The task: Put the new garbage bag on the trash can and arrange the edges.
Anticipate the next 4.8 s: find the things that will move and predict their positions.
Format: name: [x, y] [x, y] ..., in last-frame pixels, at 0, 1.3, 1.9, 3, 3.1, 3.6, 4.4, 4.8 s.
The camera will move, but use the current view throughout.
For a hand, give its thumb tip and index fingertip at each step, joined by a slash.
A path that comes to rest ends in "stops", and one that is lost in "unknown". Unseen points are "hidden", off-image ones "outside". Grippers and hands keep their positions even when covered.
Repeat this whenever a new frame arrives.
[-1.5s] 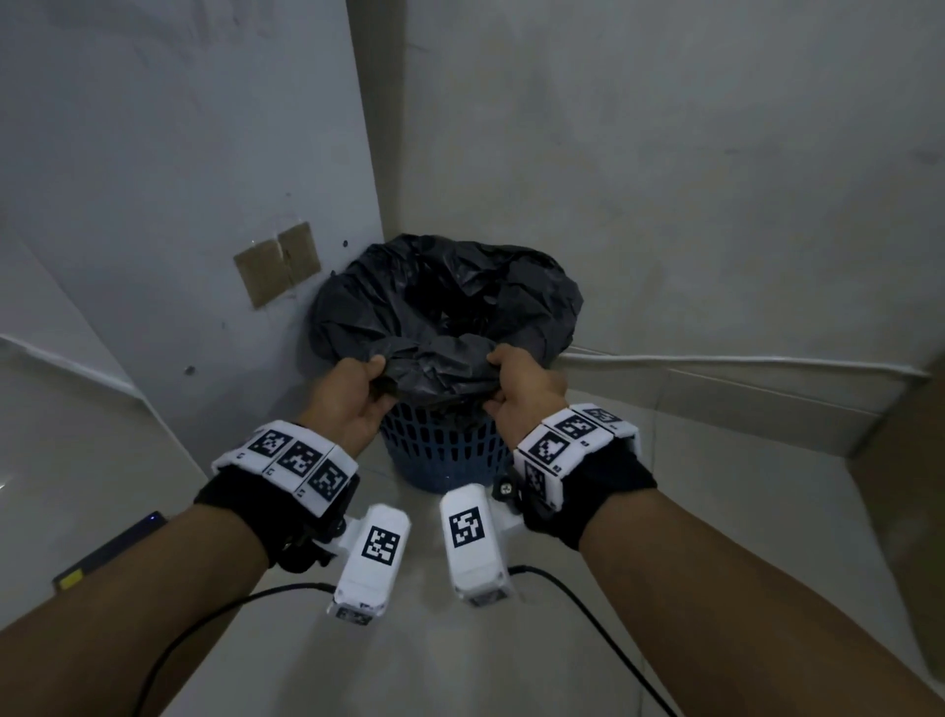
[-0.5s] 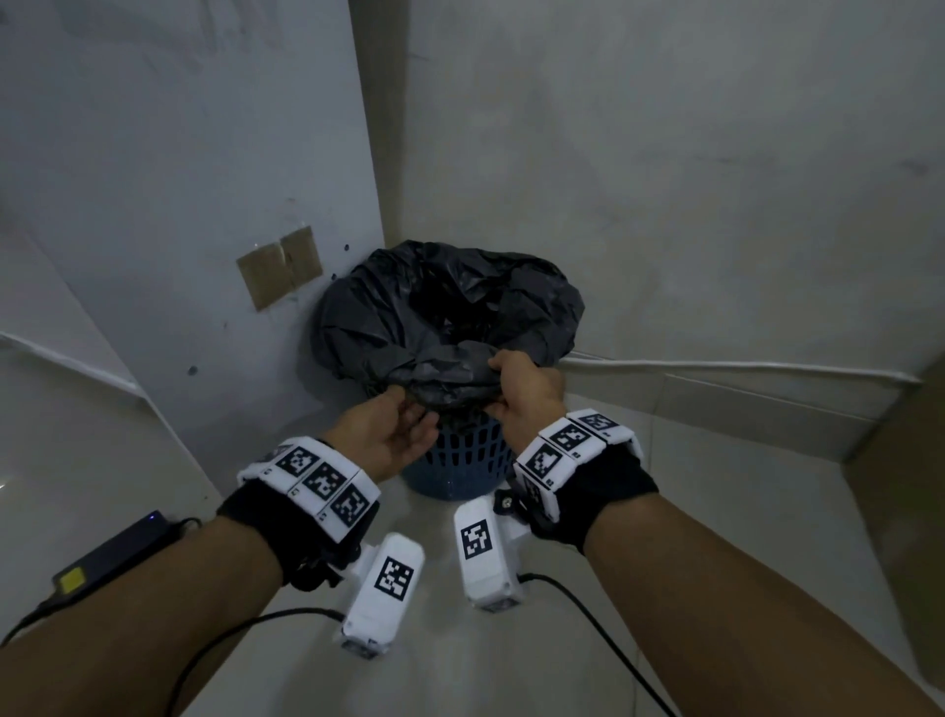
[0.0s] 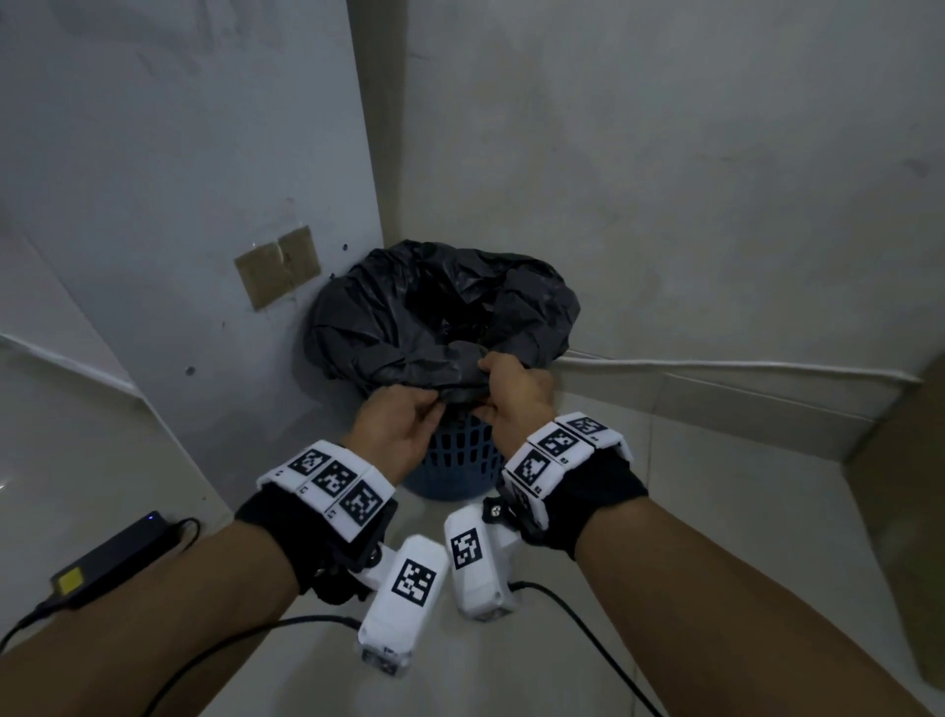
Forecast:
left hand: [430, 373]/[434, 364] [403, 366]/[423, 366] [426, 403]/[441, 396] [396, 371]/[401, 378] [396, 370]/[401, 375] [400, 368]/[404, 371] [380, 339]/[402, 365] [401, 359]/[385, 370]
right hand: [475, 363]/[480, 371] [455, 369]/[464, 378] [452, 376]/[461, 389] [492, 360]/[489, 359] [493, 361]/[488, 359] [509, 376]/[509, 369] [461, 372]/[456, 370] [529, 348]/[484, 402]

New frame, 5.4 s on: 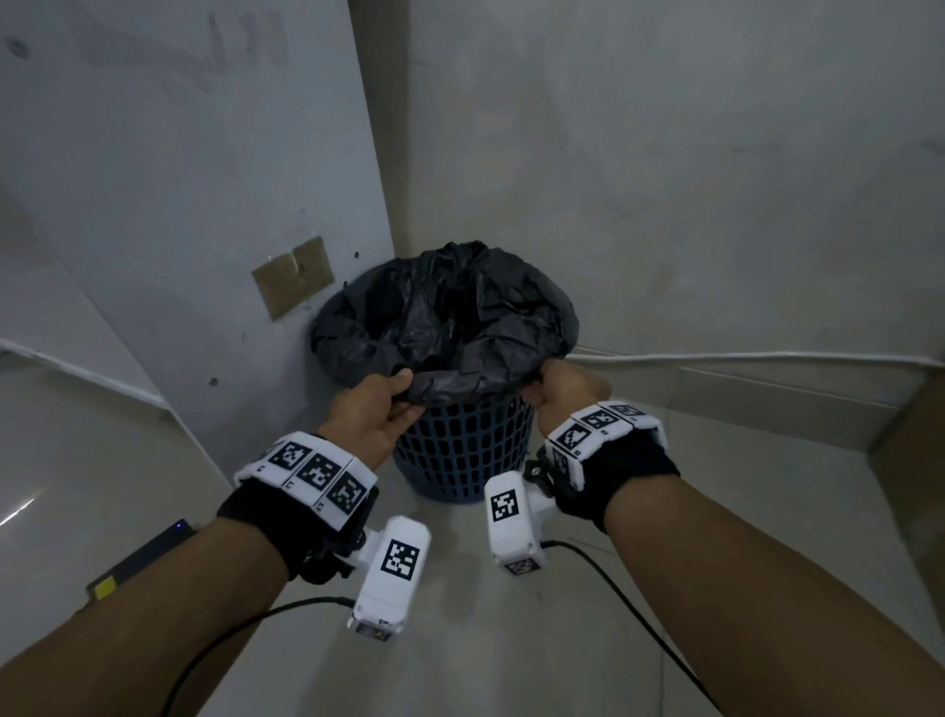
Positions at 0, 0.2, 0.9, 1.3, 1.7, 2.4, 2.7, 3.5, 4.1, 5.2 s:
black garbage bag: [444, 321] [444, 322] [453, 323] [447, 320] [455, 322] [467, 325] [444, 328] [440, 332] [443, 338] [446, 325]
left hand: [410, 376]/[412, 380] [410, 376]/[410, 379] [415, 375]/[400, 378] [399, 380]/[407, 379] [411, 382]/[417, 382] [398, 368]/[406, 363] [373, 340]/[383, 356] [389, 372]/[374, 376] [397, 360]/[412, 391] [429, 391]/[443, 399]
right hand: [551, 365]/[543, 367] [533, 322]/[530, 349] [526, 356]/[535, 354] [558, 339]/[535, 336] [581, 335]/[562, 355] [546, 351]/[544, 347] [487, 373]/[491, 371] [535, 374]/[537, 351] [542, 352]/[543, 353] [509, 375]/[494, 379]

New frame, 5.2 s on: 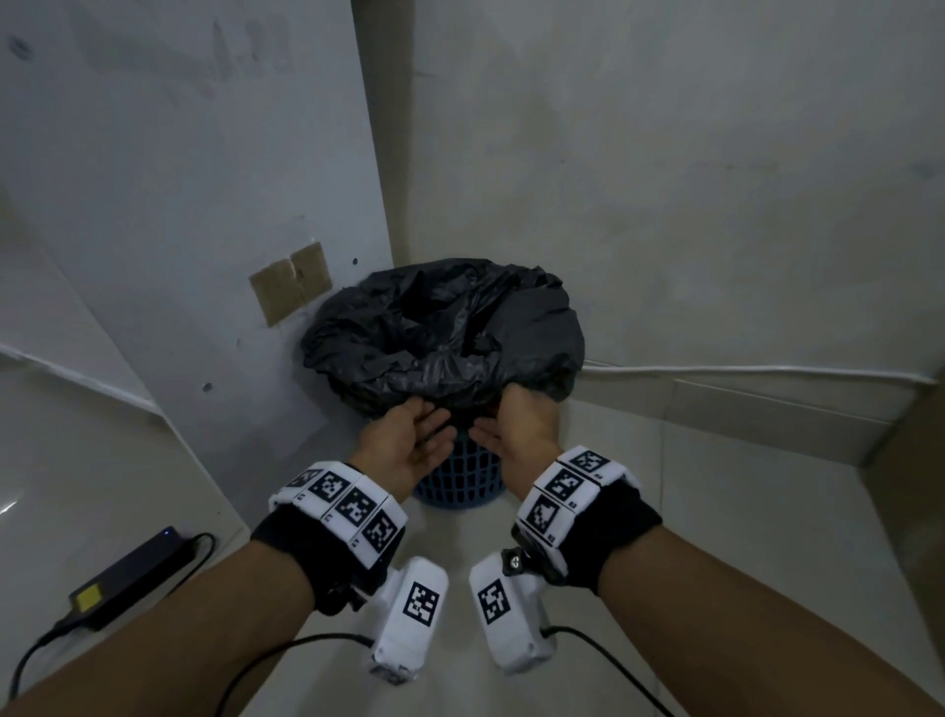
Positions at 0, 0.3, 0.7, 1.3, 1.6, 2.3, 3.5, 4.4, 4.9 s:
left hand: [426, 400]/[440, 409] [430, 399]/[434, 396] [435, 399]/[439, 396] [441, 397]/[458, 404] [448, 407]/[448, 411] [445, 362]/[457, 399] [460, 397]/[462, 404] [446, 392]/[448, 392] [447, 397]/[444, 398]
right hand: [506, 385]/[491, 389] [514, 372]/[527, 366] [497, 389]/[508, 392] [467, 390]/[467, 417] [471, 407]/[474, 419] [468, 420]/[466, 432] [472, 395]/[477, 395] [534, 373]/[528, 361] [547, 385]/[557, 381]

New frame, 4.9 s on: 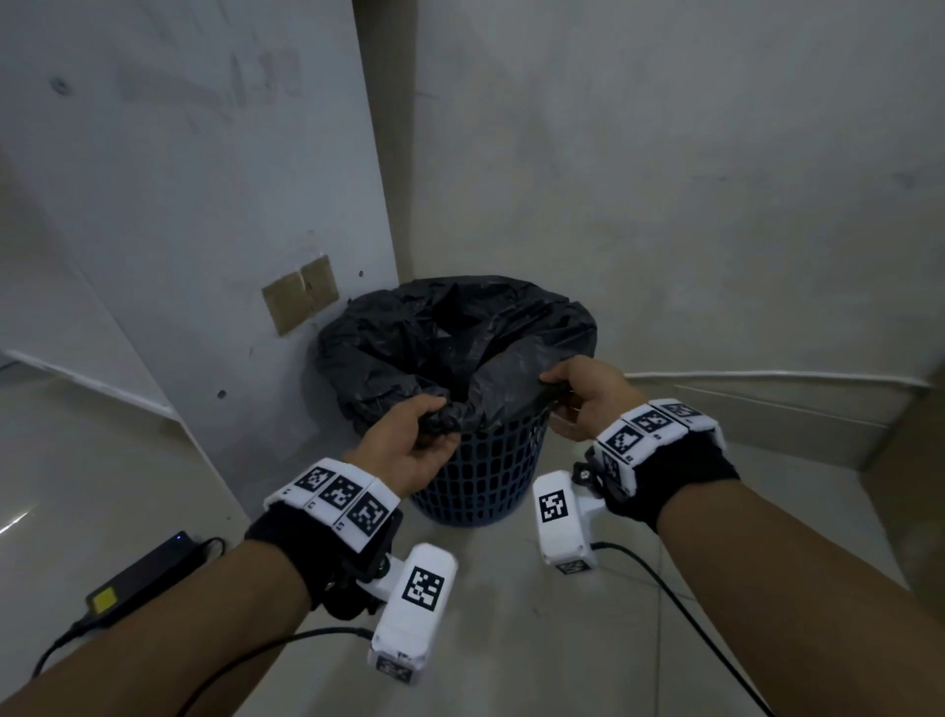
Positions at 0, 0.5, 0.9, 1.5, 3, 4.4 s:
black garbage bag: [456, 350] [464, 353] [467, 353] [469, 345] [470, 331] [463, 360]
left hand: [450, 402]/[446, 402] [440, 399]/[442, 404] [435, 396]/[429, 403] [421, 381]/[415, 381] [382, 343]/[345, 376] [421, 364]/[417, 375]
right hand: [545, 389]/[555, 385] [542, 380]/[538, 377] [553, 376]/[554, 369] [593, 327]/[567, 364] [556, 343]/[570, 359] [486, 350]/[485, 364]

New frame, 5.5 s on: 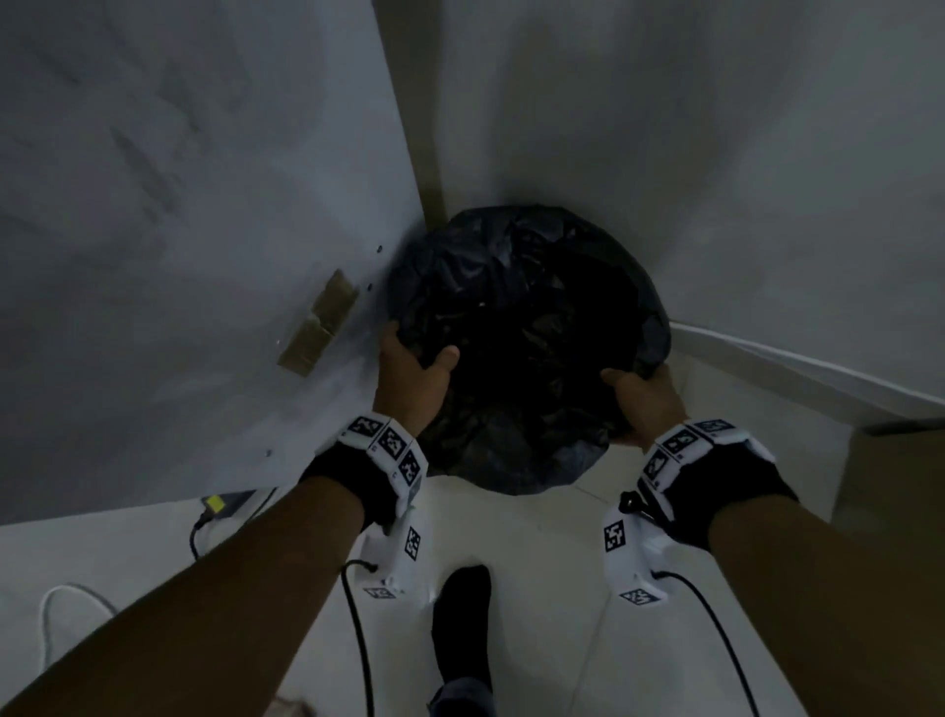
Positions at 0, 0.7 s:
left hand: [452, 347]/[393, 320] [517, 363]/[443, 298]
right hand: [593, 367]/[634, 359] [705, 407]/[728, 347]

